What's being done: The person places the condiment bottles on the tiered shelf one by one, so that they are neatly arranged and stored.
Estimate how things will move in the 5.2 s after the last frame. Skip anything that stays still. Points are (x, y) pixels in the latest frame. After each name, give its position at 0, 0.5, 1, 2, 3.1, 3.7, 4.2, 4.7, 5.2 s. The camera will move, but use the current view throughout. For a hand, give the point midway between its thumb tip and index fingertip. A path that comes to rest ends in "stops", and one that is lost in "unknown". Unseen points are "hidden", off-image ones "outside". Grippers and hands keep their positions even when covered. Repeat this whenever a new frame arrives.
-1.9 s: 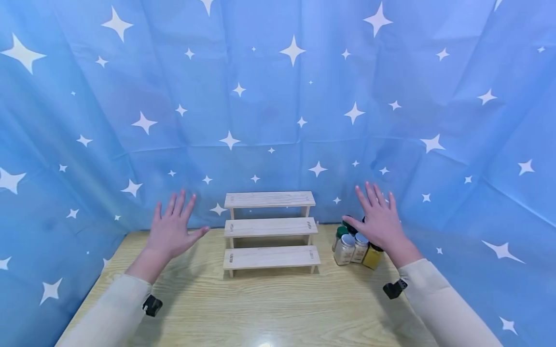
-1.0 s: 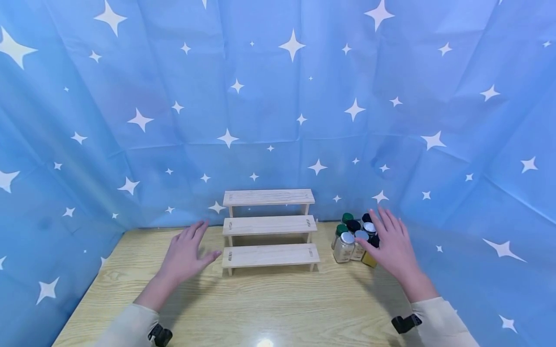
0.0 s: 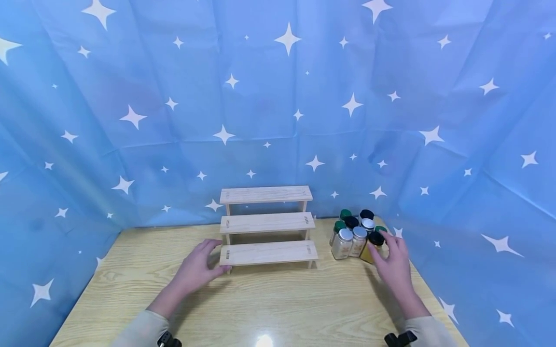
yellow spice jar with black lid: (371, 248) (371, 247) (371, 250) (375, 236) (334, 209) (300, 197) (271, 186) (252, 183) (242, 183)
right hand: (382, 238) (381, 238) (381, 238) (386, 223) (343, 195) (307, 183) (276, 172) (256, 168) (245, 167)

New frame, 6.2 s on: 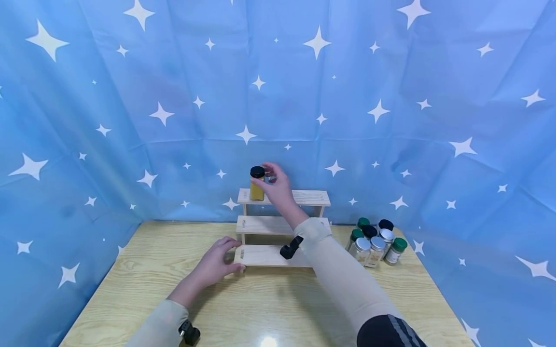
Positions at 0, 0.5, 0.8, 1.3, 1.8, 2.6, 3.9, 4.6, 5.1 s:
small spice bottle with green lid: (395, 252) (395, 252) (395, 252) (395, 252) (395, 252) (397, 251) (408, 240) (384, 221) (358, 207)
right hand: (264, 171) (299, 194) (315, 214) (355, 233) (405, 240) (413, 242) (419, 232) (396, 213) (366, 196)

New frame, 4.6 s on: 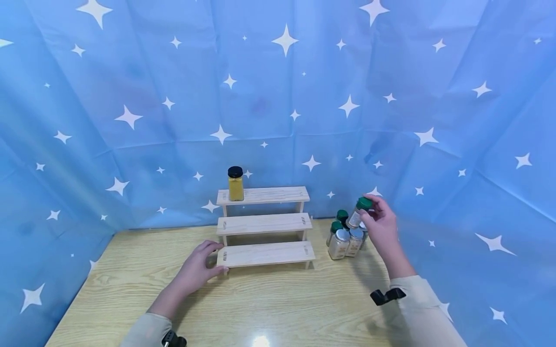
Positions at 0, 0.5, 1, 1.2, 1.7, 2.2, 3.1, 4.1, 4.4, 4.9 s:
small spice bottle with green lid: (359, 212) (334, 200) (308, 193) (300, 190) (281, 186) (269, 184) stops
right hand: (370, 203) (342, 189) (316, 183) (307, 181) (289, 175) (275, 173) (271, 173) (321, 206) (340, 219) (346, 230)

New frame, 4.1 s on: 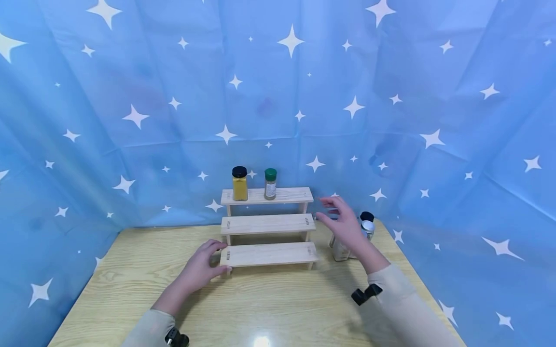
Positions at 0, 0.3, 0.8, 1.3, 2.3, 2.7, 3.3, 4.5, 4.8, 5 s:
glass jar of pale seasoning with silver lid: (340, 250) (340, 250) (340, 250) (341, 247) (339, 240) (340, 236) (329, 225) (300, 187) (296, 184) (295, 184)
right hand: (325, 207) (343, 220) (350, 231) (350, 238) (348, 229) (347, 222) (336, 211) (305, 174) (300, 169) (300, 169)

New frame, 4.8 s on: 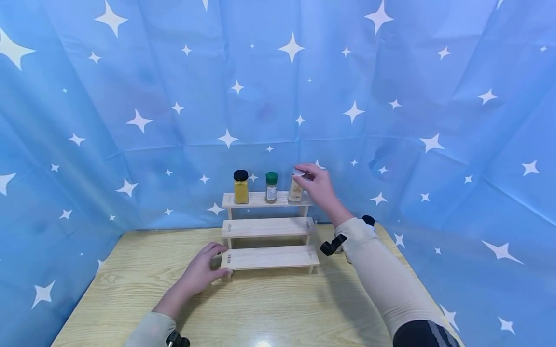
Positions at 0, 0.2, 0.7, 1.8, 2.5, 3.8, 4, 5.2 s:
glass jar of pale seasoning with silver lid: (353, 255) (353, 255) (353, 255) (353, 255) (353, 255) (355, 252) (353, 249) (314, 230)
right hand: (301, 172) (301, 172) (299, 173) (342, 205) (365, 232) (365, 239) (364, 236) (321, 214)

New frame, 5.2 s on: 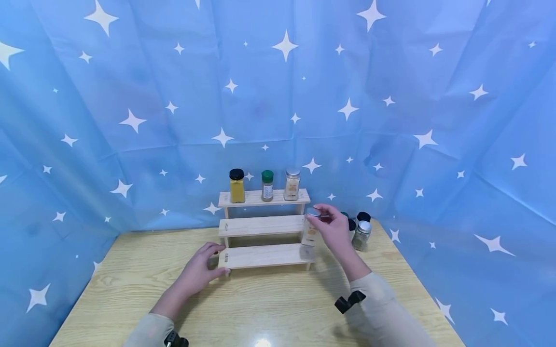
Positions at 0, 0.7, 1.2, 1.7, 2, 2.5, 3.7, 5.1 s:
glass jar of pale seasoning with silver lid: (310, 227) (279, 215) (254, 215) (241, 216) stops
right hand: (318, 212) (283, 201) (258, 200) (243, 203) (240, 204) (240, 204) (304, 221) (338, 229)

